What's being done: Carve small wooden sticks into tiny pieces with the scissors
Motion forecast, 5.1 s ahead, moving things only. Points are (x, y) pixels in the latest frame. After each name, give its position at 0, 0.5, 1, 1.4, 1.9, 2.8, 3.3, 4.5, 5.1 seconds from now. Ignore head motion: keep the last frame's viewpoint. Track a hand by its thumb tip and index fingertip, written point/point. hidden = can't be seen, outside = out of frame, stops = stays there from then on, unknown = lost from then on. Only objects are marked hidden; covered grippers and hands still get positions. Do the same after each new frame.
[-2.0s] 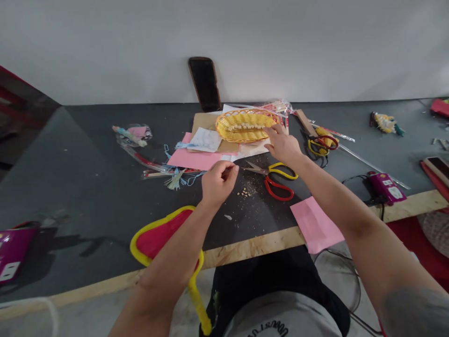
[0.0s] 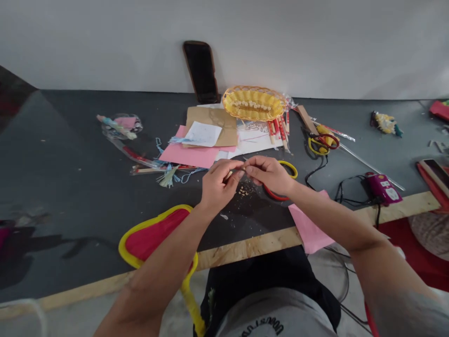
short wooden stick: (243, 168) (251, 176) (248, 178) (230, 156) (238, 166) (237, 177) (246, 179) (222, 166) (230, 168)
left hand: (241, 171)/(242, 166) (249, 177)/(251, 180) (246, 177)/(247, 177) (230, 162)/(235, 155) (234, 168)/(238, 164) (235, 179)/(238, 179) (248, 182)/(248, 181) (221, 169)/(224, 166) (228, 171)/(230, 169)
right hand: (244, 168)/(243, 170) (259, 178)/(251, 181) (257, 180)/(255, 183) (243, 218)/(245, 210) (273, 167)/(269, 168) (250, 188)/(245, 187) (257, 178)/(250, 175) (272, 167)/(268, 162) (292, 154)/(289, 149)

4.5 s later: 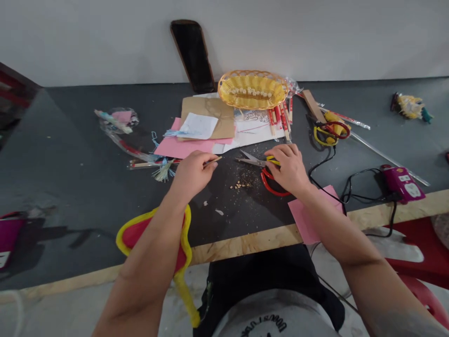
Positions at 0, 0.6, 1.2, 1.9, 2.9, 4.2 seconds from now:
short wooden stick: (217, 160) (225, 161) (222, 161) (233, 167) (233, 164) (236, 154)
long wooden stick: hidden hidden hidden hidden (235, 120) (199, 168)
chopsticks in red wrapper: (284, 122) (284, 122) (294, 123) stops
left hand: (215, 162)/(219, 160) (222, 165)/(226, 162) (220, 164)/(223, 161) (230, 168)/(233, 169) (230, 166)/(232, 168) (227, 161)/(232, 162)
right hand: (270, 160)/(266, 155) (294, 146)/(290, 140) (290, 149)/(289, 145) (273, 159)/(266, 155) (247, 128)/(245, 128) (269, 153)/(262, 153)

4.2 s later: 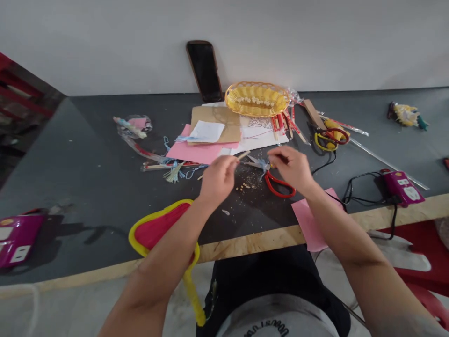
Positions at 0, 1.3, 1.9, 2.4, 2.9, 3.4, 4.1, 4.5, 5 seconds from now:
scissors with red and yellow handles: (271, 174) (278, 156) (260, 173) stops
short wooden stick: (243, 156) (233, 159) (239, 163) (245, 167) (246, 168) stops
light blue tassel: (264, 167) (303, 140) stops
left hand: (235, 163)/(239, 164) (237, 163)/(234, 161) (242, 167)/(238, 164) (248, 171)/(244, 169) (250, 170)/(246, 173) (251, 170)/(247, 170) (253, 174)/(251, 177) (251, 171)/(249, 173) (250, 173)/(251, 177)
right hand: (273, 156)/(267, 155) (285, 170)/(284, 156) (252, 190)/(256, 164) (251, 195)/(255, 165) (251, 194)/(254, 167) (252, 190)/(255, 168) (252, 191)/(253, 166) (253, 189)/(254, 165) (250, 194)/(253, 161)

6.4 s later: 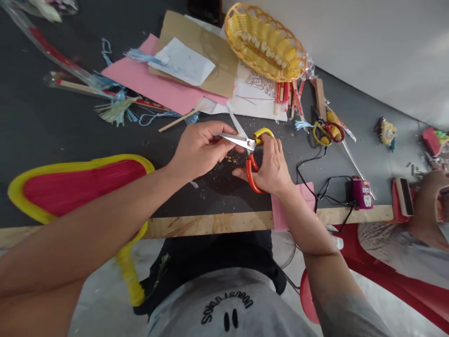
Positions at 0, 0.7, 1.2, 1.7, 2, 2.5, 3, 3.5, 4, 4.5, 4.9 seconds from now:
left hand: (241, 139)/(242, 144) (244, 142)/(242, 146) (241, 143)/(238, 146) (243, 150)/(238, 150) (238, 149)/(238, 151) (238, 149)/(237, 150) (239, 143)/(236, 149) (237, 141)/(234, 143) (233, 146)/(234, 149) (239, 143)/(235, 147) (234, 146)/(234, 148)
right hand: (231, 168)/(254, 137) (237, 162)/(253, 148) (234, 164)/(254, 139) (227, 174)/(254, 134) (229, 174)/(251, 138) (228, 176)/(251, 140) (232, 171)/(250, 149) (235, 163)/(253, 144) (232, 170)/(252, 146) (237, 165)/(254, 151) (232, 169)/(254, 142)

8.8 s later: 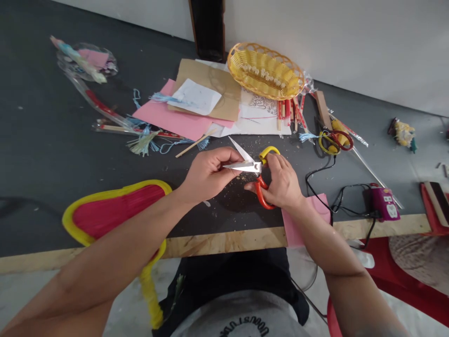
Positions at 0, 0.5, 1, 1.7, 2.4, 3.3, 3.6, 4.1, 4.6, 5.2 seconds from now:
scissors with red and yellow handles: (260, 169) (261, 167) (260, 170) (260, 171) (264, 164) (264, 156) (268, 158) stops
short wooden stick: (243, 161) (243, 158) (243, 161) (243, 161) (229, 142) (242, 155) (244, 158) (247, 164) (246, 164) (243, 160)
left hand: (241, 168)/(242, 171) (245, 165)/(243, 166) (240, 168)/(242, 169) (242, 167)/(242, 171) (234, 145)/(230, 151) (239, 157)/(240, 157) (239, 159)/(241, 160) (244, 165)/(246, 167) (247, 166)/(243, 167) (244, 163)/(242, 163)
right hand: (244, 184)/(259, 163) (245, 180)/(261, 165) (238, 190)/(259, 159) (245, 185)/(260, 170) (251, 176)/(265, 159) (260, 173)/(277, 163) (267, 148)/(265, 147) (251, 161)/(251, 171) (256, 158)/(251, 166) (255, 161)/(252, 162)

